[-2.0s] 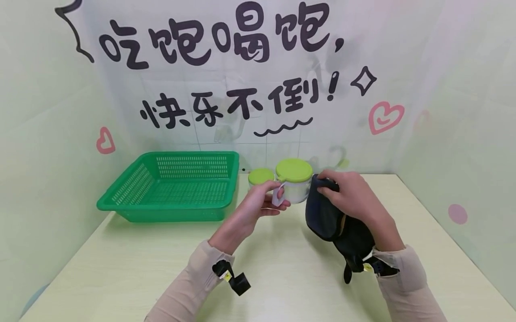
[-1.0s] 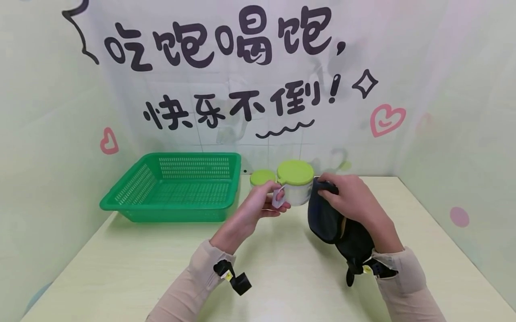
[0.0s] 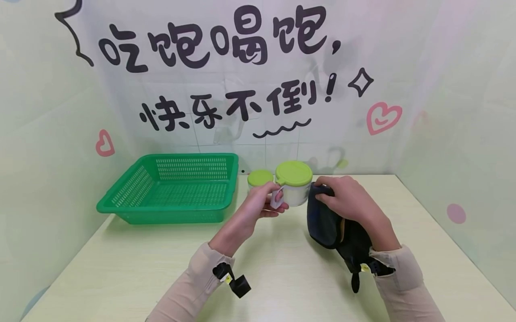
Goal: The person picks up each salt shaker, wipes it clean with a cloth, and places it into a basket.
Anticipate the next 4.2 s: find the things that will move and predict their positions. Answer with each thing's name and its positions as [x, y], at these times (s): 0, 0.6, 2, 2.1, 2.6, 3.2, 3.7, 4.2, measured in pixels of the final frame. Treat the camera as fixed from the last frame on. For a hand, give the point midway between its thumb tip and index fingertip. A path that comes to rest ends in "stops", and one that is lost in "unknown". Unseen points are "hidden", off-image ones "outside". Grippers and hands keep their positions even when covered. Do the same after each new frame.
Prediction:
salt shaker with green lid: [293, 183] [297, 183] [299, 189] [300, 189] [301, 187] [303, 191] [306, 194] [308, 199]
dark navy cloth: [338, 229] [340, 228] [340, 225] [341, 224] [340, 229] [343, 221] [342, 228] [346, 220]
right hand: [308, 192] [310, 191] [312, 187] [314, 185] [309, 191] [315, 183] [312, 189] [319, 180]

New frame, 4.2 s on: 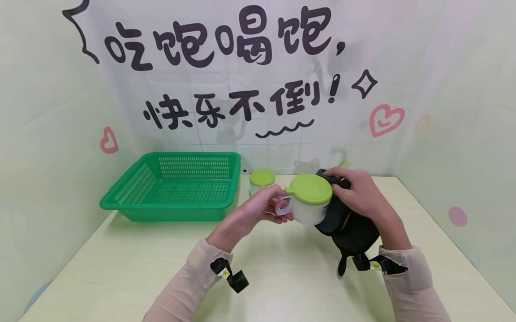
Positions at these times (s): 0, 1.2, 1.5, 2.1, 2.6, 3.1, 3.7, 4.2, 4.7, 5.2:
salt shaker with green lid: [310, 199] [318, 206] [322, 213] [328, 236] [328, 238] [330, 238] [331, 236] stops
dark navy cloth: [347, 222] [361, 227] [361, 232] [366, 244] [366, 244] [368, 244] [369, 244] [369, 242] [367, 245] [366, 246]
left hand: [274, 200] [279, 203] [280, 206] [283, 215] [283, 217] [285, 217] [286, 216] [294, 215] stops
right hand: [321, 181] [325, 189] [318, 195] [312, 212] [311, 210] [312, 210] [313, 209] [319, 208] [316, 212] [313, 214]

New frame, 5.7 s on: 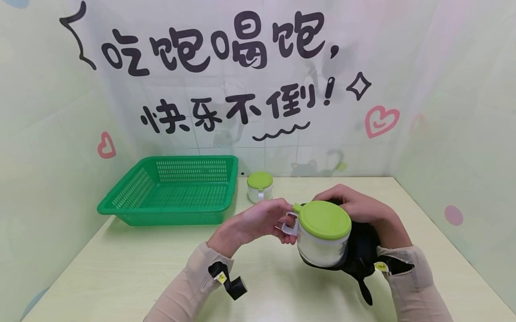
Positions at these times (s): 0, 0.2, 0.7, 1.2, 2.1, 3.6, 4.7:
salt shaker with green lid: [323, 233] [323, 233] [324, 233] [324, 233] [300, 203] [196, 162] [170, 179]
dark navy cloth: [360, 246] [360, 246] [361, 245] [361, 246] [348, 228] [346, 217] [345, 218]
left hand: [289, 216] [289, 216] [289, 216] [289, 216] [260, 195] [180, 169] [153, 177]
right hand: [307, 215] [307, 215] [307, 215] [307, 214] [315, 194] [324, 181] [323, 182]

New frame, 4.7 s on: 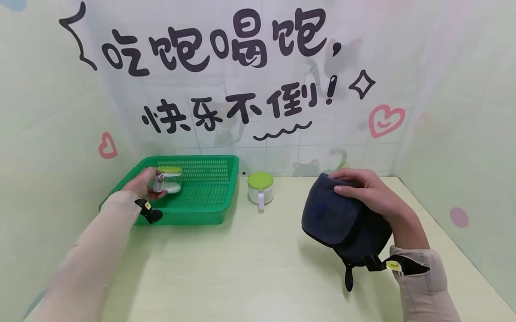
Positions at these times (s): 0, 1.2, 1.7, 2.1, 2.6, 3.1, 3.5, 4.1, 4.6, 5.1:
right hand: [323, 184] [321, 186] [319, 188] [319, 188] [318, 189] [319, 189] [317, 190] stops

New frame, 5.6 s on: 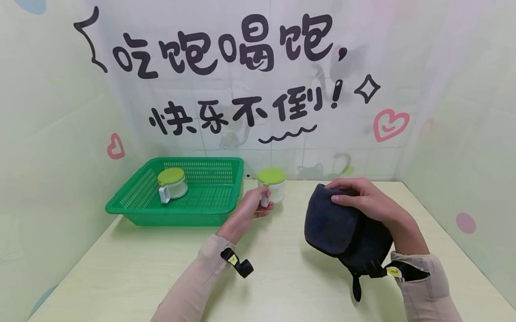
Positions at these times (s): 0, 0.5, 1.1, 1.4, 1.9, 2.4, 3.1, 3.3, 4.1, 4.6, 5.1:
salt shaker with green lid: [272, 185] [280, 181] [282, 182] [282, 182] [285, 182] [288, 183] [294, 186] stops
dark navy cloth: [348, 230] [348, 230] [348, 230] [347, 231] [345, 231] [342, 232] [337, 233] [335, 233] [328, 233] [327, 234] [326, 240]
left hand: [261, 192] [267, 191] [267, 191] [268, 191] [270, 191] [272, 192] [277, 196] stops
right hand: [320, 193] [320, 194] [319, 195] [318, 196] [316, 196] [313, 197] [308, 199] [305, 200] [298, 200] [294, 203] [292, 210]

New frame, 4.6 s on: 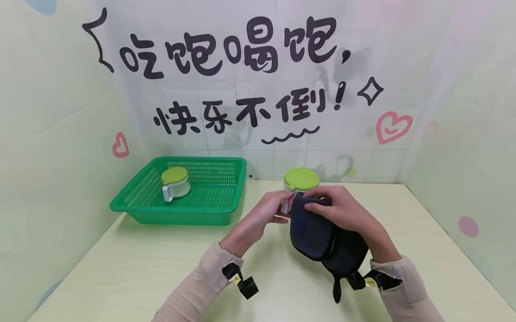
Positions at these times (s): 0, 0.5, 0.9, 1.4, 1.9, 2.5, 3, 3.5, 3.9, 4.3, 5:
right hand: [296, 203] [294, 210] [294, 213] [295, 206] [296, 206] [295, 211] [299, 201] [296, 209] [297, 208] [301, 201] [297, 211]

